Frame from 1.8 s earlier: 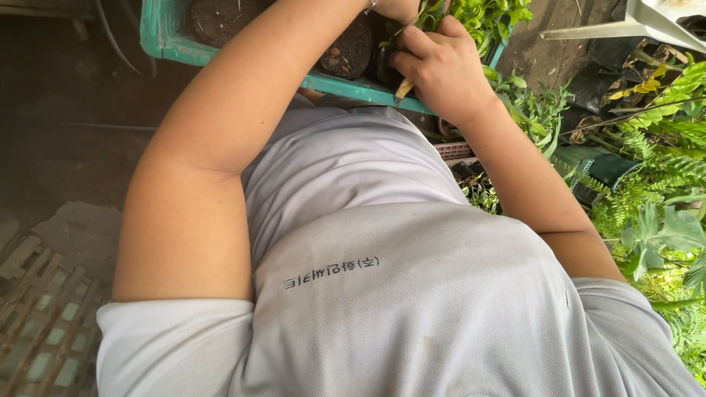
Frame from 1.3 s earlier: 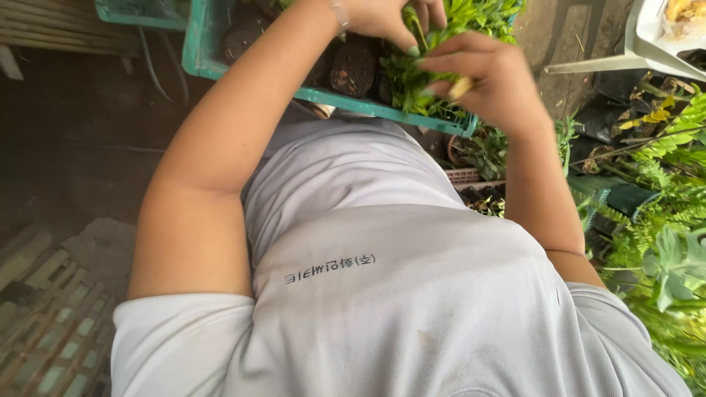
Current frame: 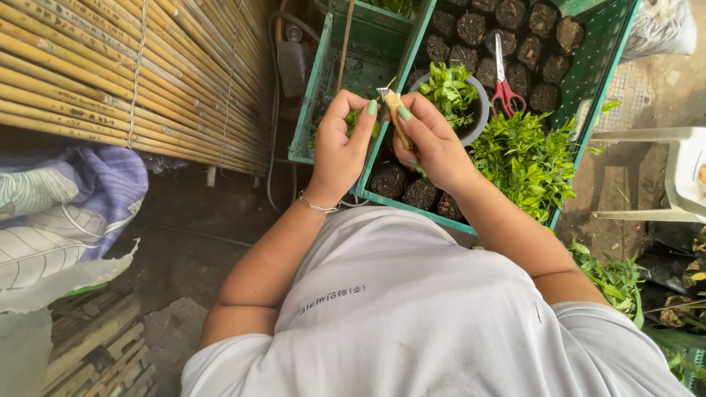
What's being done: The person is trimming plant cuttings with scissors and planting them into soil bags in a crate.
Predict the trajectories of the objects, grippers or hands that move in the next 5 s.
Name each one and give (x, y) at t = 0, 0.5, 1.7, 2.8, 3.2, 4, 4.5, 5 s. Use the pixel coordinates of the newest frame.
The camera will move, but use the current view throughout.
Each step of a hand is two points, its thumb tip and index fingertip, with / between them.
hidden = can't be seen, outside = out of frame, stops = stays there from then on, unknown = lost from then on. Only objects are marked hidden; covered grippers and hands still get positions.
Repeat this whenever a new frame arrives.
small knife with tan wrapped handle: (396, 114) (402, 85) (400, 68) (382, 117) (389, 105) (382, 115) (379, 114) (375, 74)
leafy green cutting: (357, 121) (364, 116) (373, 131) (365, 137) (366, 138) (357, 137) (356, 139) (363, 140)
left hand: (374, 108)/(372, 113) (372, 109)/(369, 116) (366, 114)/(380, 116) (363, 118)/(369, 123) (365, 120)/(374, 130) (359, 111)/(369, 113) (359, 112)/(368, 114) (364, 118)/(371, 121)
right hand: (403, 112)/(390, 119) (407, 85)/(396, 93) (408, 59)/(397, 73) (388, 113)/(380, 124) (400, 95)/(395, 109) (388, 111)/(384, 123) (386, 109)/(378, 121) (382, 71)/(377, 85)

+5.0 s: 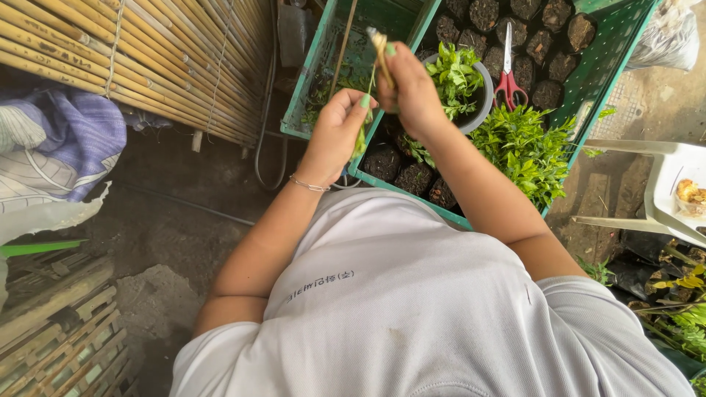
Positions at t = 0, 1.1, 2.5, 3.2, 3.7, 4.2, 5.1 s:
small knife with tan wrapped handle: (382, 55) (409, 82) (532, 247) (499, 228) (489, 226) (480, 223) (454, 202)
leafy green cutting: (362, 124) (370, 121) (515, 232) hidden hidden hidden hidden
left hand: (365, 100)/(372, 105) (374, 103)/(377, 103) (486, 217)/(517, 200) (492, 208)/(525, 191) (494, 210)/(517, 196) unknown
right hand: (389, 52)/(382, 68) (381, 91)/(382, 77) (522, 245)/(524, 234) (501, 237)/(505, 232) (492, 234)/(495, 229) (480, 230)/(487, 226) (453, 209)/(460, 199)

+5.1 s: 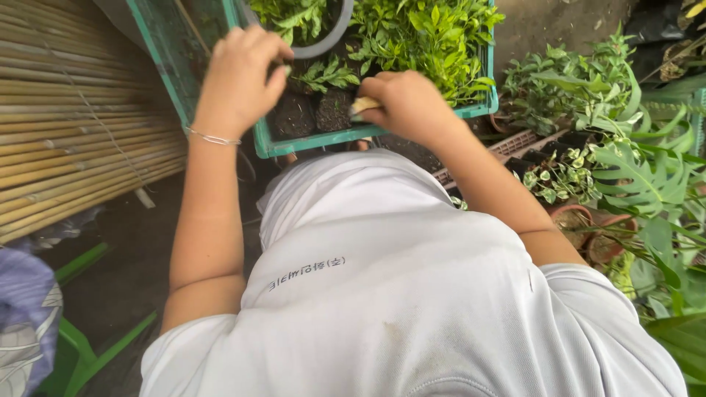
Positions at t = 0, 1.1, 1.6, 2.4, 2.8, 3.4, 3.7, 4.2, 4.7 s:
small knife with tan wrapped handle: (365, 105) (643, 171) outside outside (671, 61) outside outside outside outside
leafy green cutting: hidden (641, 124) outside outside (605, 2) outside outside outside outside
left hand: (287, 72)/(291, 60) (622, 142)/(658, 123) outside outside (597, 16)/outside outside outside outside outside
right hand: (368, 113)/(369, 97) (621, 150)/(647, 140) outside outside (618, 29)/(612, 2) outside outside outside outside

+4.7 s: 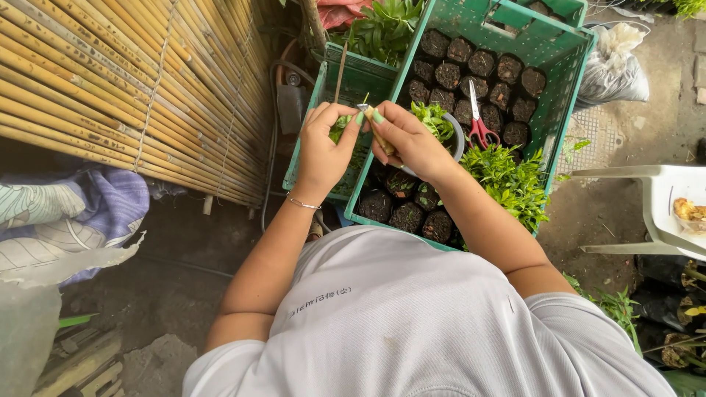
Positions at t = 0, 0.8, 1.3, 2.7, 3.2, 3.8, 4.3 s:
small knife with tan wrapped handle: (377, 129) (375, 132) (386, 121) (380, 97) (361, 133) (364, 132) (358, 126)
leafy green cutting: (346, 121) (346, 127) (348, 127) (348, 145) (343, 144) (339, 149) (337, 148)
left hand: (358, 119)/(354, 116) (355, 124)/(361, 128) (357, 127)/(358, 121) (350, 128)/(349, 130) (341, 124)/(342, 129) stops
right hand: (377, 121)/(368, 131) (376, 124)/(370, 138) (389, 108)/(381, 124) (383, 89)/(375, 105) (362, 122)/(356, 137) (365, 120)/(360, 136) (358, 113)/(355, 128)

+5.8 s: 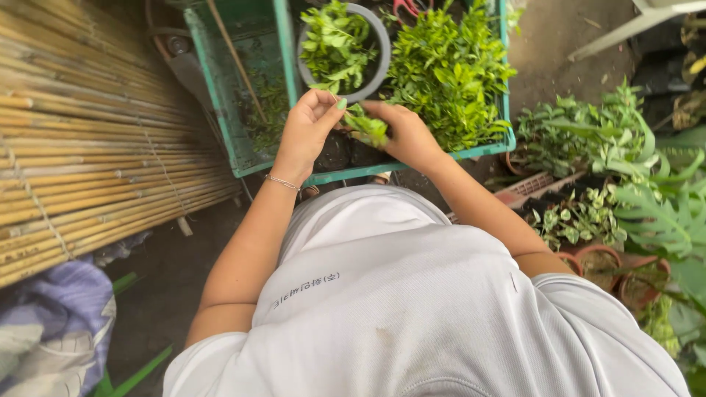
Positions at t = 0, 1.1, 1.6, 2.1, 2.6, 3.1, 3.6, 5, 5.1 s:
leafy green cutting: (365, 126) (543, 101) (495, 98) (479, 76) (467, 69) (463, 66) (462, 69) hidden hidden
left hand: (343, 102)/(340, 105) (437, 123)/(447, 108) (408, 129)/(418, 120) (420, 116)/(432, 105) (432, 112)/(447, 92) (429, 108)/(453, 90) (433, 110)/(449, 100) (432, 106)/(441, 93) (431, 106)/(444, 94)
right hand: (374, 139)/(369, 118) (526, 101)/(531, 92) (491, 109)/(488, 95) (484, 91)/(490, 83) (475, 88)/(476, 79) (476, 88)/(473, 80) (474, 93)/(470, 88) (506, 91)/(507, 75) (509, 90)/(508, 75)

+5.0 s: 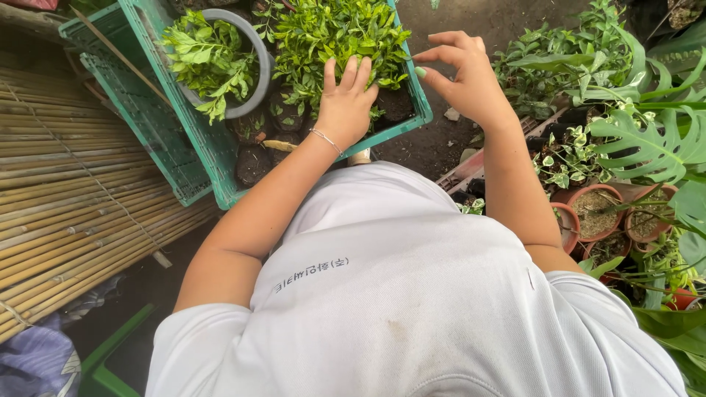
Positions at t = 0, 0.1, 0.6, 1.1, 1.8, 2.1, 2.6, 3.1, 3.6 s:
small knife with tan wrapped handle: (280, 146) (280, 146) (291, 148) (302, 149) (311, 19) (285, 28) (280, 33) (289, 68) (312, 100)
leafy green sprig: hidden hidden hidden hidden (286, 84) (262, 106) (253, 102) (224, 121) (244, 154)
left hand: (364, 102)/(371, 87) (363, 103)/(374, 87) (329, 131)/(328, 116) (237, 105)/(233, 96) (217, 86)/(220, 87) (193, 98)/(209, 98) (165, 114)/(163, 89) (202, 131)/(199, 126) (225, 166)/(229, 155)
right hand: (423, 76)/(420, 60) (425, 75)/(421, 59) (350, 73)/(343, 60) (277, 146)/(284, 141) (287, 50)/(271, 37) (234, 60)/(229, 55) (220, 81)/(211, 73) (244, 108)/(239, 103) (274, 139)/(259, 137)

